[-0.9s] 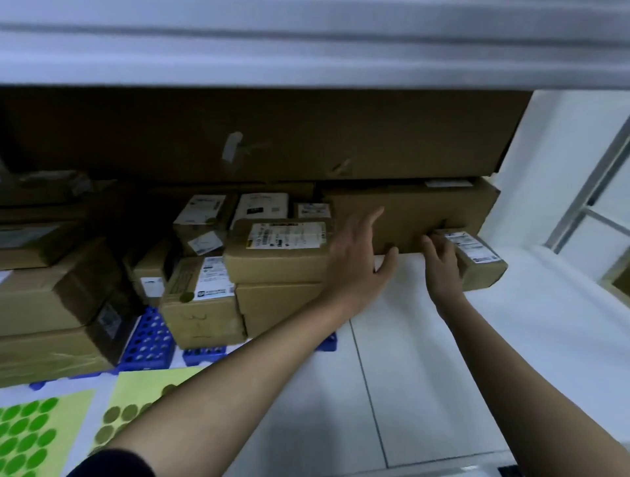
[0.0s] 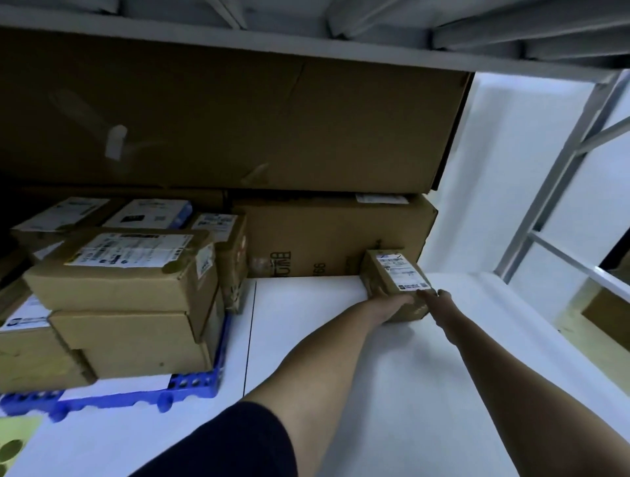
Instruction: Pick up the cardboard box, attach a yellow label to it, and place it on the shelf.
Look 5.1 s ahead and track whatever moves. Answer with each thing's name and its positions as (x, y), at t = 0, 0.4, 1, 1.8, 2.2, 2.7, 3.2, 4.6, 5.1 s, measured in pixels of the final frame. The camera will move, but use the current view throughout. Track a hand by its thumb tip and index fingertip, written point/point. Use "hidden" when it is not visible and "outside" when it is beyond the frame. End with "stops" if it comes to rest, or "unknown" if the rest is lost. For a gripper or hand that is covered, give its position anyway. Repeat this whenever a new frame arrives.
small cardboard box marked 5-3: (396, 283) (381, 298) (281, 218) outside outside outside outside outside outside
sheet of round gold-yellow stickers: (12, 447) (12, 447) (12, 447) (12, 447) (12, 447) (12, 447) (12, 447) outside outside
left hand: (415, 296)/(389, 283) (382, 284)/(360, 299) (252, 258)/(238, 235) outside outside outside outside outside outside
right hand: (419, 291)/(433, 294) (413, 291)/(419, 303) (323, 278)/(353, 258) outside outside outside outside outside outside

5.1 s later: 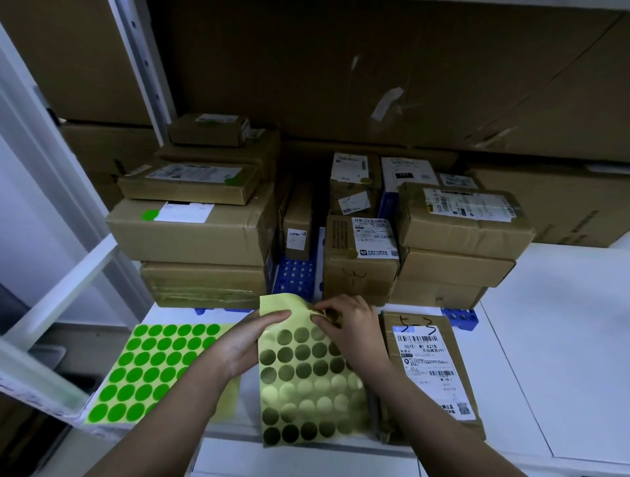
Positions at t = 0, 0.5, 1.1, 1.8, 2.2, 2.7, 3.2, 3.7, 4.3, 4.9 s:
small cardboard box marked 5-3: (430, 377) (430, 377) (430, 377) (430, 377) (430, 377) (430, 377) (430, 377) (430, 377) (414, 341) (368, 229)
sheet of round gold-yellow stickers: (311, 372) (306, 371) (306, 369) (300, 391) stops
round gold-yellow sticker: (317, 317) (315, 314) (315, 313) (406, 362) (419, 415) (410, 410) (409, 409) (411, 408) (387, 380) (343, 227)
left hand: (293, 315)/(303, 315) (291, 312)/(298, 313) (290, 311)/(296, 312) (281, 336)/(264, 311) (301, 340)/(289, 311) (423, 414)/(418, 384) (420, 426)/(420, 383) (378, 374)/(378, 347) (389, 355)/(363, 300) (339, 212)/(334, 208)
right hand: (313, 315)/(315, 305) (309, 315)/(312, 307) (315, 314)/(319, 312) (408, 359)/(405, 361) (418, 412)/(416, 416) (411, 400)/(413, 394) (408, 393)/(444, 356) (486, 388)/(471, 373) (484, 376)/(458, 331) (383, 247)/(403, 221)

